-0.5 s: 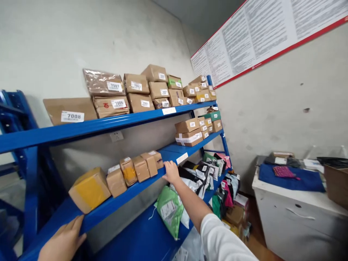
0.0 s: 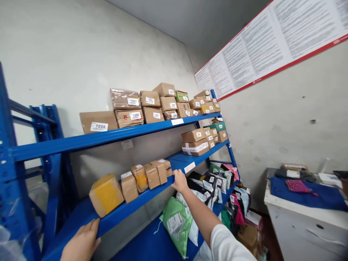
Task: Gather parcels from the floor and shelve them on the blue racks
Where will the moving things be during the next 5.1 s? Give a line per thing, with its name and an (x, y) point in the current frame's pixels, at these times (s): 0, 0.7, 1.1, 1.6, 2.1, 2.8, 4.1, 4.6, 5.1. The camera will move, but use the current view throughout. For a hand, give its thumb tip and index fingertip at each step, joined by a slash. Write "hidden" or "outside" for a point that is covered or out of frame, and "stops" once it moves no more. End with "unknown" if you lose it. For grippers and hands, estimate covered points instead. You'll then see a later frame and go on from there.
plastic-wrapped brown parcel labeled 7007: (126, 99) (126, 99) (126, 99) (126, 99) (126, 99) (126, 99) (116, 97) (126, 78) (136, 72)
right hand: (173, 184)/(172, 177) (172, 153)/(176, 151) (146, 118)/(159, 110) (144, 118)/(157, 108) (143, 119)/(159, 110) (144, 118)/(159, 108) (115, 107)/(117, 91) (131, 91)/(134, 68) (141, 81)/(147, 63)

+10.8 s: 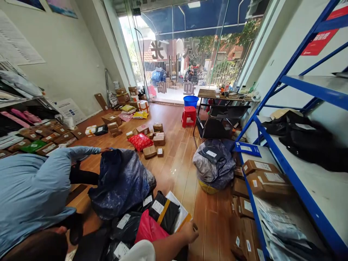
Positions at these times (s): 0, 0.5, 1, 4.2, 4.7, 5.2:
small cardboard box with barcode label: hidden hidden hidden (126, 157) (127, 158) (146, 133)
medium cardboard box with white shipping label: (159, 139) (159, 139) (159, 139) (159, 139) (157, 136) (155, 132)
left hand: (196, 230)/(195, 226) (179, 168)/(179, 168) (167, 147)/(165, 148) (129, 156)/(125, 157) (127, 158)/(126, 160) (144, 134)/(144, 133)

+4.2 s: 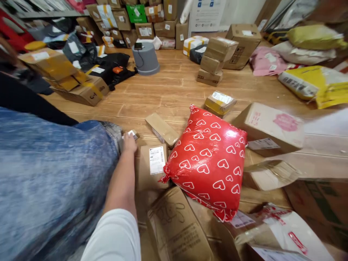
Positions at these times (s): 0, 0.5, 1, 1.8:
small cardboard box with barcode label: (133, 136) (134, 139) (299, 236) hidden
medium cardboard box with white shipping label: (264, 249) outside outside hidden
flat taped cardboard parcel: (270, 175) (270, 175) (270, 175) (287, 185)
left hand: (136, 142)/(131, 134) (130, 141)/(129, 139) (270, 216)/(268, 190) unknown

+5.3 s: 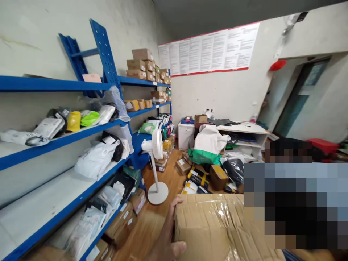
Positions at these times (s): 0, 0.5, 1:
medium cardboard box with white shipping label: hidden (174, 139) (170, 119)
flat taped cardboard parcel: (223, 226) (181, 126) (175, 106)
left hand: (183, 251)/(183, 200) (168, 129)/(167, 123) (164, 105)/(163, 102)

